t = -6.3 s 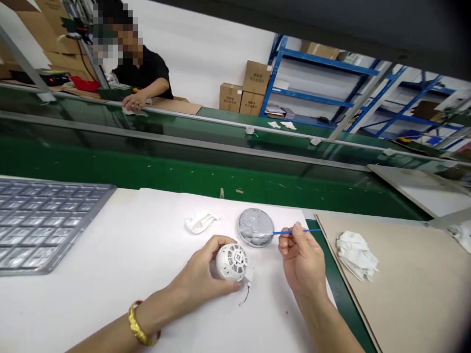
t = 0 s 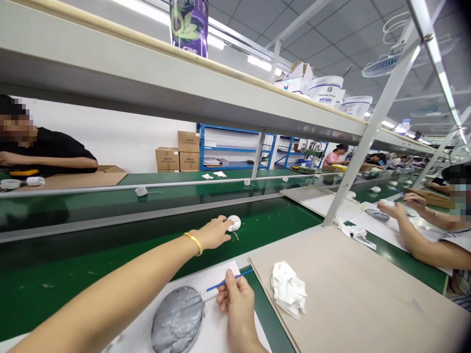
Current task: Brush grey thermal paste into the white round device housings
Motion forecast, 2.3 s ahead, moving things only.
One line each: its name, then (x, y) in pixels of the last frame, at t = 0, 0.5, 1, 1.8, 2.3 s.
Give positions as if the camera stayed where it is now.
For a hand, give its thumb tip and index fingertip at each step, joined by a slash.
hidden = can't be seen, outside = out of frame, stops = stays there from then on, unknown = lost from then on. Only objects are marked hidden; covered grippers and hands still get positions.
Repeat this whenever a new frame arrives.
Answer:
thin blue brush: (221, 284) (222, 284) (224, 287) (207, 313) (188, 350)
white round device housing: (233, 223) (226, 226) (122, 254) outside outside
left hand: (231, 237)/(236, 225) (227, 231)/(226, 224) (135, 251)/(137, 239) outside outside
right hand: (232, 268)/(225, 286) (231, 268)/(225, 287) (229, 275)/(228, 287) (212, 300)/(217, 306) (194, 334)/(193, 345)

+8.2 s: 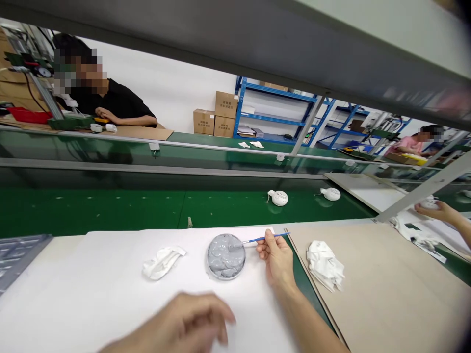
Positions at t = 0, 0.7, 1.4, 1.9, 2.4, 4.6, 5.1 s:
white round device housing: (279, 198) (238, 205) (171, 217) (196, 318) (194, 314) outside hidden
left hand: (222, 295)/(227, 301) (274, 207)/(282, 203) (183, 225)/(173, 204) (211, 349)/(206, 287) (209, 341)/(205, 289) outside unknown

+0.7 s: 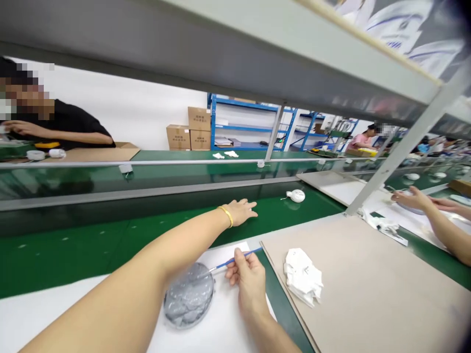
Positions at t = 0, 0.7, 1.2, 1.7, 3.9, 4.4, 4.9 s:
thin blue brush: (230, 262) (230, 265) (234, 268) (231, 266) hidden (227, 272) (241, 265)
white round device housing: (193, 233) (87, 273) outside outside outside hidden hidden
left hand: (248, 220)/(257, 214) (114, 276)/(109, 246) outside outside outside unknown

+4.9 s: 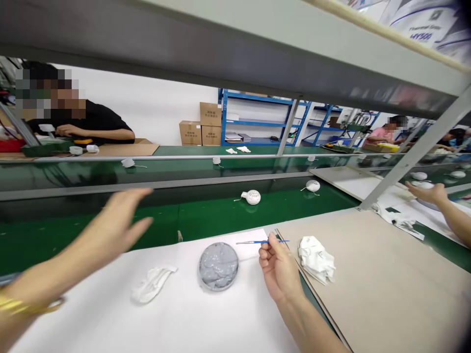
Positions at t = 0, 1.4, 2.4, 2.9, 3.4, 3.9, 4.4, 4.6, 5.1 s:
thin blue brush: (262, 242) (233, 260) (224, 307) (234, 302) (231, 312) (238, 314) (247, 304) (247, 301) outside
white round device housing: (252, 197) (147, 328) (140, 347) (138, 348) (143, 344) (142, 347) (141, 349) (142, 348) (139, 352)
right hand: (270, 233)/(271, 242) (243, 260)/(239, 258) (226, 310)/(222, 300) (237, 302)/(234, 294) (230, 310)/(229, 305) (235, 312)/(232, 312) (245, 299)/(242, 302) (243, 299)/(240, 301) (232, 349)/outside

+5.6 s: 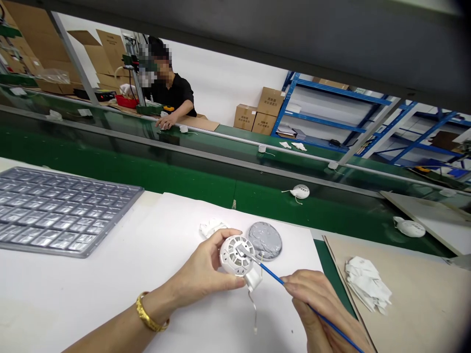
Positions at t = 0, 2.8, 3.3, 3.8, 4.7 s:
thin blue brush: (296, 294) hidden (319, 239) (310, 239) (305, 236)
white round device housing: (238, 256) hidden (136, 173) stops
white round device housing: (300, 191) (300, 191) (267, 177) (263, 194) (250, 247)
left hand: (247, 284)/(244, 239) (125, 170)/(106, 147) (258, 186)/(263, 176) unknown

